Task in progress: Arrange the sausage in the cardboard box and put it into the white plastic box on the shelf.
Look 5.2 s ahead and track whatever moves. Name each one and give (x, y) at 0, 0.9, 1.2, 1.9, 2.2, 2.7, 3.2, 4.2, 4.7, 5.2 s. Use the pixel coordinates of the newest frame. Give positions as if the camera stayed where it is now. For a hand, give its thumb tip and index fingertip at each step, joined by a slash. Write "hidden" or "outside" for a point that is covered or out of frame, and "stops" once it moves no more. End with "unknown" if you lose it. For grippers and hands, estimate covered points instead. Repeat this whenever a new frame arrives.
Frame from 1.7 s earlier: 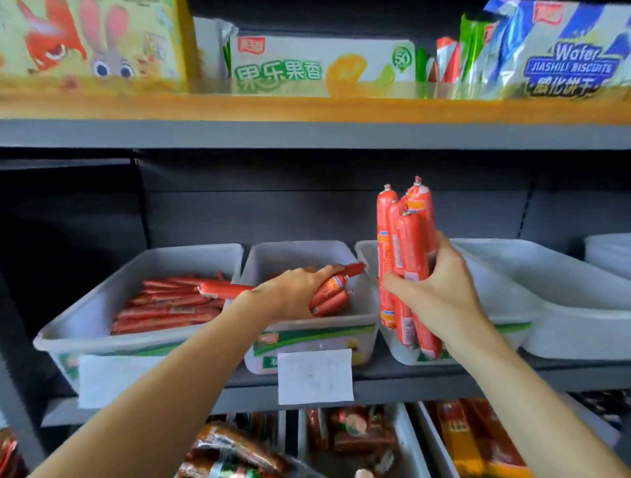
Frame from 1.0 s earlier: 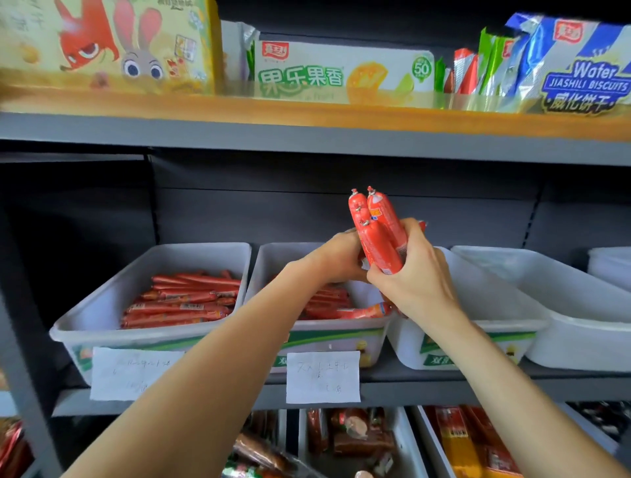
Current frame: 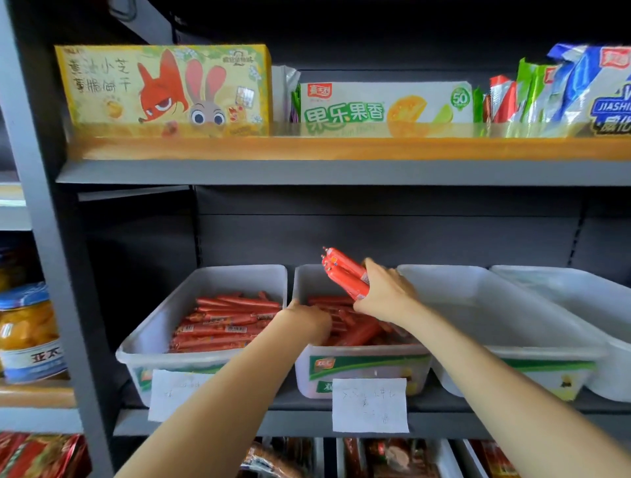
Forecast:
large bunch of red sausages: (355, 281) (347, 311) (349, 316) stops
single red sausage: hidden hidden (349, 317) (364, 274) (348, 304) hidden hidden hidden hidden hidden
left hand: (319, 329)/(320, 331) (323, 310)/(326, 295) (330, 320)/(332, 312) (336, 314)/(330, 310) (314, 295)/(319, 290) outside outside outside outside outside
right hand: (354, 303)/(359, 274) (364, 313)/(354, 307) (378, 308)/(356, 319) (393, 263)/(378, 263) (393, 289)/(367, 276) outside/(349, 470) outside outside outside outside

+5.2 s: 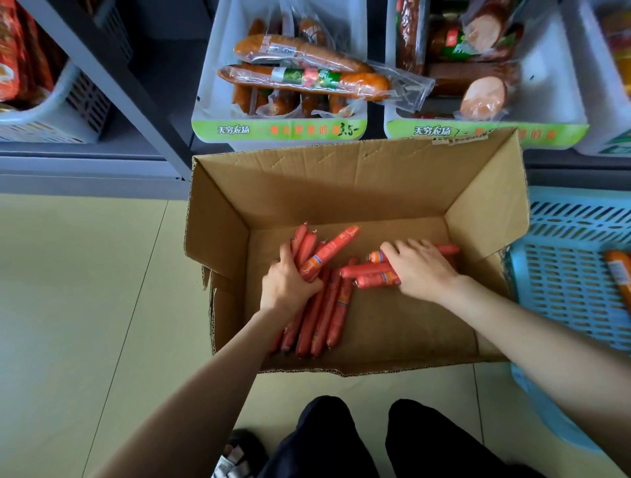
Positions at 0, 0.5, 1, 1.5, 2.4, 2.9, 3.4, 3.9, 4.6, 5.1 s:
bunch of red sausages: (308, 262) outside hidden hidden hidden hidden hidden hidden hidden hidden
bunch of red sausages: (399, 268) outside hidden hidden outside hidden hidden hidden hidden hidden
pair of red sausages: (291, 325) (291, 325) (291, 325) (291, 325) (291, 325) (291, 325) (291, 325) (295, 296) (293, 253) hidden
bunch of three red sausages: (326, 313) (326, 313) (326, 313) (326, 313) (326, 313) (326, 313) (326, 313) (340, 316) (384, 279) hidden
left hand: (319, 278)/(291, 248) (409, 39)/outside unknown
right hand: (395, 270)/(383, 242) (517, 5)/outside unknown

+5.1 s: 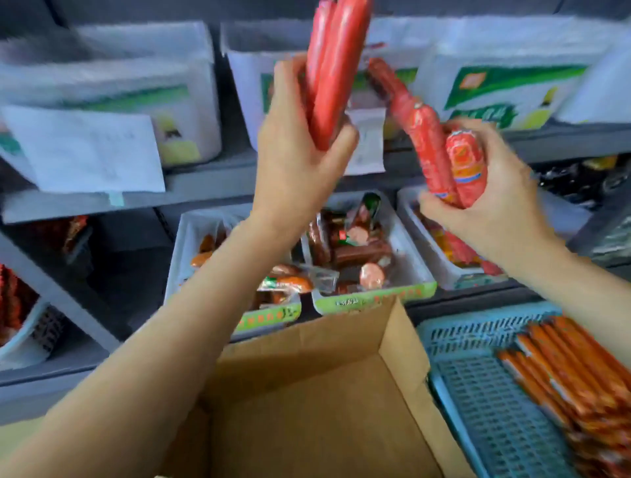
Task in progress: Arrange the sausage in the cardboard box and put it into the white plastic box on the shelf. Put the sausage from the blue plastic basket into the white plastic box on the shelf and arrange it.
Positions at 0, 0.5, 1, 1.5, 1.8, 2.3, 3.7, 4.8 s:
pair of red sausages: (333, 74) (289, 41) (274, 36) (274, 36) (274, 36) (274, 36) hidden hidden
bunch of three red sausages: (446, 172) outside outside outside outside outside outside hidden
small bunch of orange sausages: hidden hidden hidden hidden hidden hidden outside (547, 368)
bunch of orange sausages: hidden hidden hidden hidden hidden hidden outside (585, 348)
left hand: (344, 118)/(320, 76) (319, 31)/outside (239, 53)/(244, 53) (248, 51)/(252, 35) (290, 82)/(279, 78) (259, 70)/(245, 60) (427, 50)/(433, 63) (555, 349)/(506, 338)
right hand: (418, 193)/(434, 133) outside (309, 44)/(313, 27) (342, 41)/(339, 20) outside (340, 58)/(325, 47) (526, 11)/(502, 7) (564, 367)/(592, 325)

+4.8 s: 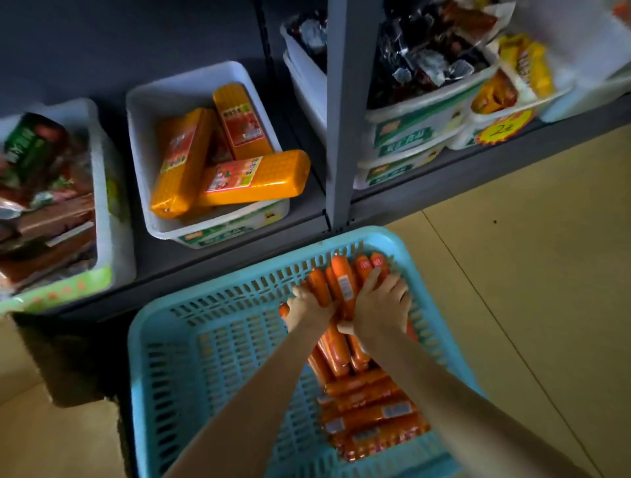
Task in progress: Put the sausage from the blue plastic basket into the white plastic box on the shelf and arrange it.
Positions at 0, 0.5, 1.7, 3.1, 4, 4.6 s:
small bunch of orange sausages: (311, 330) (292, 343) hidden hidden hidden hidden
pair of orange sausages: hidden hidden hidden hidden (294, 366) (292, 335)
left hand: (335, 298)/(293, 288) (310, 329)/(286, 311) unknown
right hand: (337, 321)/(381, 262) (330, 322)/(369, 259) unknown

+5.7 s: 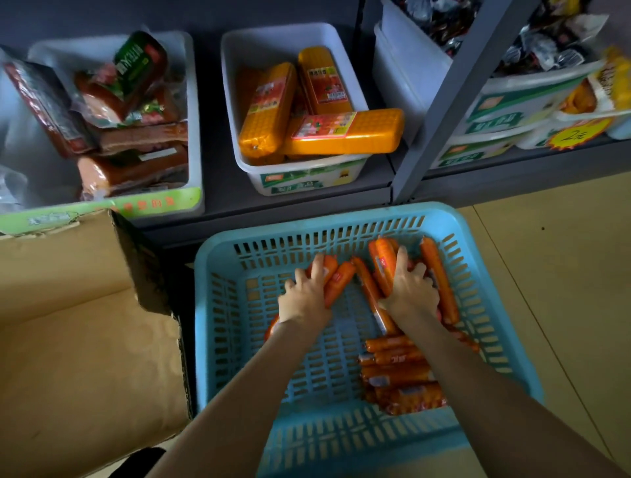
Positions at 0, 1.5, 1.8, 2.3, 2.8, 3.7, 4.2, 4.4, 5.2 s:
pair of orange sausages: (315, 291) outside outside outside outside hidden hidden hidden hidden
bunch of orange sausages: (394, 276) hidden hidden outside hidden hidden hidden hidden hidden
pair of orange sausages: hidden hidden hidden hidden (572, 323) (343, 303) (325, 278) (304, 176) hidden
small bunch of orange sausages: hidden hidden hidden hidden outside (407, 276) (374, 247) (436, 126) hidden

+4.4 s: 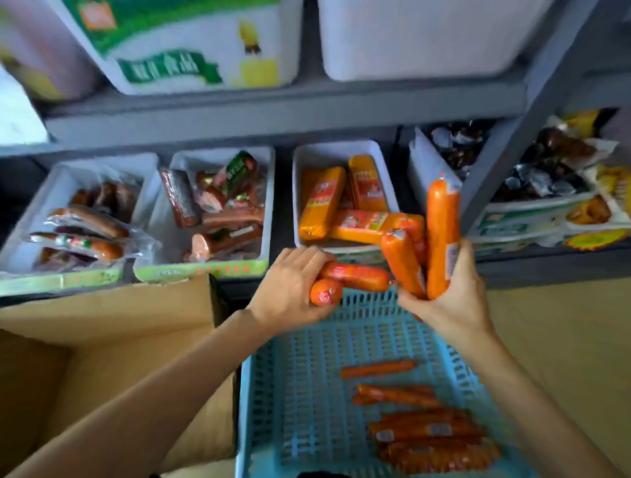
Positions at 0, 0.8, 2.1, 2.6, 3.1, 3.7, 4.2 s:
pair of orange sausages: (340, 281) hidden outside outside stops
small bunch of orange sausages: (429, 251) outside outside stops
pair of thin orange sausages: (385, 379) (385, 379) (385, 379) (385, 379) (385, 379) (399, 385) (397, 392)
bunch of thin orange sausages: (424, 432) (424, 432) (424, 432) (424, 432) (415, 426) stops
left hand: (339, 297)/(336, 262) outside outside (363, 96)/(388, 86) (376, 390)/(377, 355) (392, 392)/(379, 342) (382, 399)/(377, 361)
right hand: (398, 288)/(438, 254) outside outside (465, 61)/(457, 45) (417, 426)/(403, 389) (428, 442)/(403, 385) (431, 440)/(405, 393)

